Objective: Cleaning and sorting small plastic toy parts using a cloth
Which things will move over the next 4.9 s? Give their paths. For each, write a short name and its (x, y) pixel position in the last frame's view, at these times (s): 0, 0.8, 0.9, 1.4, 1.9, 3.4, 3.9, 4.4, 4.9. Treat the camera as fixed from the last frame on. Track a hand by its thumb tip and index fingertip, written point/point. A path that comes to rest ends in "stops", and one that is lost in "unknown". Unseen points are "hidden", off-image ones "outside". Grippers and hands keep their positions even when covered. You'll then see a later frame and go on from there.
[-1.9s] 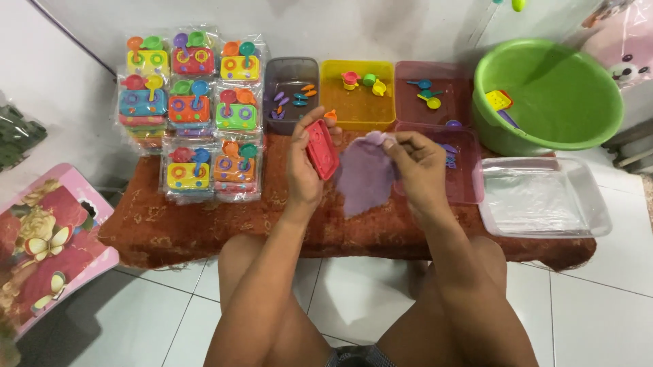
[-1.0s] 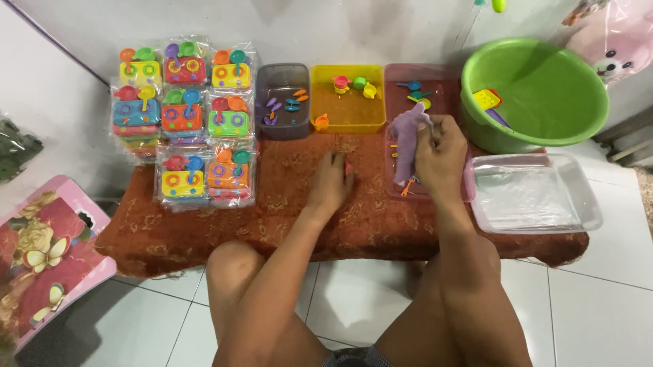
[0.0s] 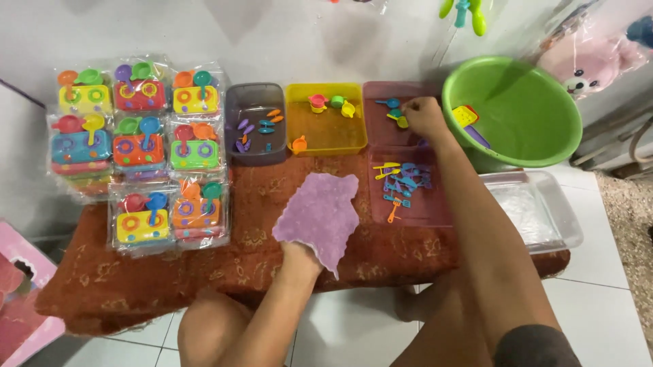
purple and grey cloth: (318, 217) (269, 194) (261, 197) (297, 187) (325, 198) (326, 206) (322, 178) (326, 201) (314, 172)
teal toy frying pan: (395, 113) (384, 119) (378, 121) (344, 146) hidden hidden hidden hidden hidden
left hand: (339, 196)/(333, 172) (269, 234)/(268, 214) (311, 203)/(308, 182) (331, 184)/(328, 161) (325, 176)/(316, 166) (320, 202)/(327, 186) (310, 186)/(317, 168) (314, 198)/(324, 190) (303, 181)/(311, 165)
right hand: (405, 111)/(403, 109) (392, 125)/(394, 125) (383, 130)/(391, 130) (360, 148)/(358, 137) (337, 189)/(328, 171) (345, 192)/(339, 189) (335, 182)/(331, 179) (350, 190)/(335, 183) (332, 194)/(325, 191)

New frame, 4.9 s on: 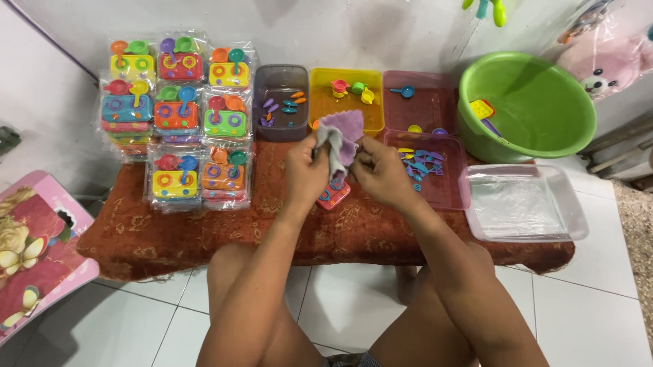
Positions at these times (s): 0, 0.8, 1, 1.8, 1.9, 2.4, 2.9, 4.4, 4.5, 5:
purple and grey cloth: (339, 141) (345, 161) (347, 157) (343, 149) (341, 146) (344, 149) (346, 147) (350, 151) (349, 149) (345, 148)
left hand: (328, 148)/(336, 133) (335, 158)/(352, 137) (335, 152)/(347, 136) (332, 154)/(343, 133) (335, 146)/(338, 135) (341, 146)/(343, 131) (341, 143)/(343, 130) (342, 152)/(349, 137) (339, 151)/(347, 134) (342, 153)/(343, 130)
right hand: (354, 163)/(348, 159) (363, 167)/(359, 162) (362, 165)/(362, 162) (364, 160)/(361, 158) (360, 161)/(361, 161) (364, 163)/(360, 160) (365, 162)/(357, 159) (368, 167)/(364, 167) (370, 166)/(364, 165) (363, 168)/(356, 166)

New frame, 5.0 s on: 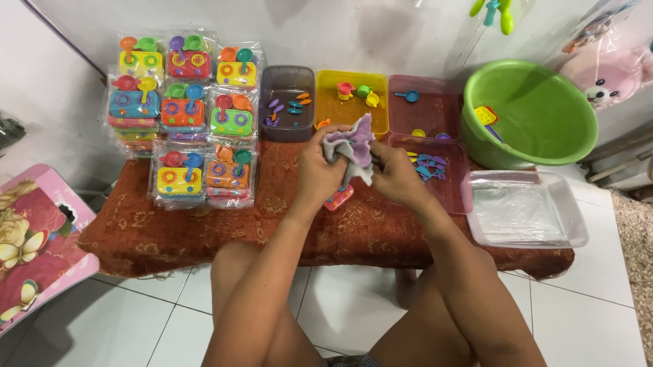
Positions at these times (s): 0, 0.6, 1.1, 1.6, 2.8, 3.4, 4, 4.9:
purple and grey cloth: (351, 149) (352, 148) (357, 151) (371, 170) (370, 174) (324, 146) (283, 123) (294, 135)
teal toy frying pan: hidden hidden (352, 129) (374, 143) (372, 150) (377, 147) (358, 195) (358, 195)
yellow toy pot: (372, 100) (372, 100) (372, 100) (372, 100) (372, 100) (372, 100) (372, 100) (334, 83)
left hand: (348, 153)/(350, 131) (343, 147)/(358, 133) (345, 153)/(348, 140) (357, 170)/(372, 158) (353, 179)/(365, 178) (311, 151)/(316, 113) (258, 146)/(252, 119) (256, 135)/(269, 121)
right hand: (367, 170)/(360, 167) (363, 171)/(358, 166) (373, 161)/(369, 149) (381, 139)/(382, 133) (373, 148)/(375, 141) (385, 146)/(387, 139) (368, 115)/(367, 112) (344, 82)/(334, 88)

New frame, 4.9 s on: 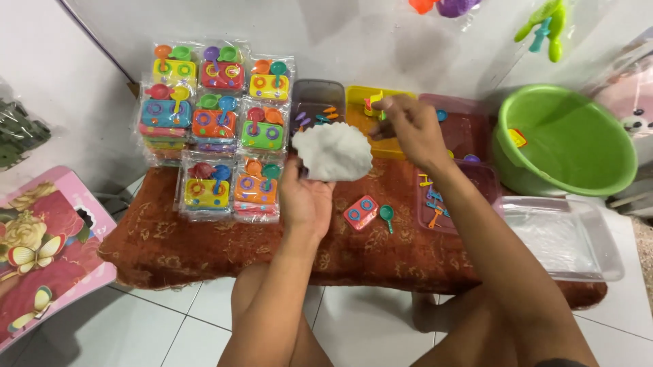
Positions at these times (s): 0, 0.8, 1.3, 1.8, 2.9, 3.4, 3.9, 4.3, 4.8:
purple and grey cloth: (333, 152) (384, 153) (357, 176) (371, 182) (372, 178) (382, 176) (369, 158) (386, 164) (388, 164)
yellow toy pot: (377, 100) (434, 113) (414, 146) (390, 156) (387, 166) (392, 161) (362, 149) hidden hidden
left hand: (295, 150)/(307, 136) (372, 162)/(366, 134) (338, 151)/(342, 145) (355, 167)/(358, 168) (348, 163)/(363, 162) (370, 164)/(367, 153) (344, 153)/(338, 135) (375, 160)/(377, 152) (380, 163)/(377, 159)
right hand: (388, 101)/(375, 104) (389, 166)/(423, 119) (405, 168)/(411, 159) (391, 170)/(391, 161) (388, 180)/(389, 168) (390, 174)/(394, 154) (380, 189)/(385, 193) (383, 180)/(388, 173) (390, 174)/(389, 168)

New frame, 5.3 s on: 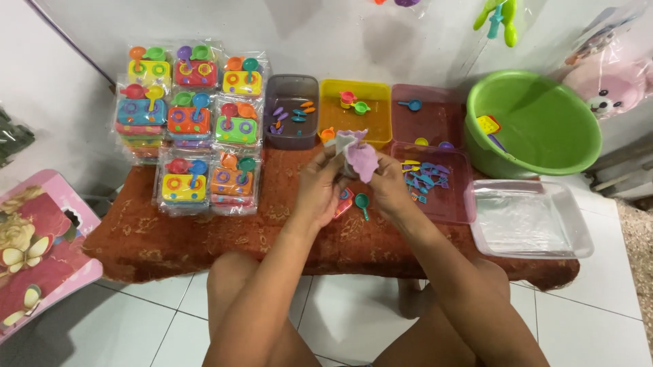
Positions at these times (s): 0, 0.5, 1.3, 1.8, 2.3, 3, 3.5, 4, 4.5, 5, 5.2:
purple and grey cloth: (354, 155) (356, 155) (372, 158) (371, 157) (369, 152) (367, 159) (371, 161) (373, 164) (366, 160) (362, 160) (369, 161)
left hand: (349, 152)/(346, 148) (346, 158)/(345, 151) (371, 163)/(360, 149) (364, 163)/(362, 156) (364, 164)/(357, 150) (369, 176)/(363, 163) (369, 171)/(365, 160) (369, 167)/(357, 142) (360, 162)/(360, 156) (353, 162)/(351, 156) (354, 165)/(355, 168)
right hand: (352, 170)/(355, 161) (351, 168)/(347, 162) (392, 157)/(388, 177) (373, 173)/(377, 158) (368, 167)/(367, 163) (381, 161)/(370, 176) (392, 160)/(379, 164) (380, 167)/(374, 181) (361, 175)/(364, 175) (357, 180)/(355, 172) (370, 170)/(367, 167)

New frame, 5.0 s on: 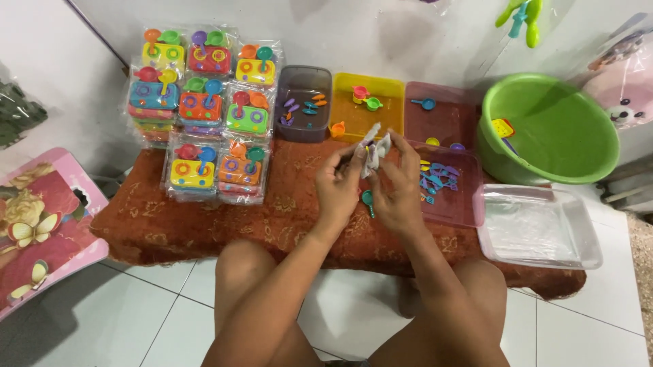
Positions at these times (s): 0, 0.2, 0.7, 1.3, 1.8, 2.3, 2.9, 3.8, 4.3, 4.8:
purple and grey cloth: (373, 151) (381, 153) (385, 153) (373, 150) (381, 196) (361, 186) (376, 194) (397, 161) (377, 145) (386, 182)
yellow toy pot: (367, 150) (376, 149) (374, 151) (370, 159) (374, 158) (357, 168) (370, 165) (359, 138) (376, 146) (381, 164)
left hand: (364, 153)/(363, 147) (365, 157)/(365, 159) (378, 161)/(372, 137) (375, 170)/(371, 152) (387, 162)/(385, 144) (360, 149)/(355, 176) (376, 151)/(376, 146) (361, 149)/(350, 139) (376, 166)/(376, 161) (380, 170)/(385, 161)
right hand: (368, 171)/(366, 163) (382, 161)/(379, 159) (372, 169)/(377, 162) (362, 173)/(365, 155) (380, 189)/(377, 164) (370, 191)/(358, 176) (376, 191)/(366, 171) (415, 151)/(405, 151) (395, 159)/(380, 135) (399, 157)/(398, 153)

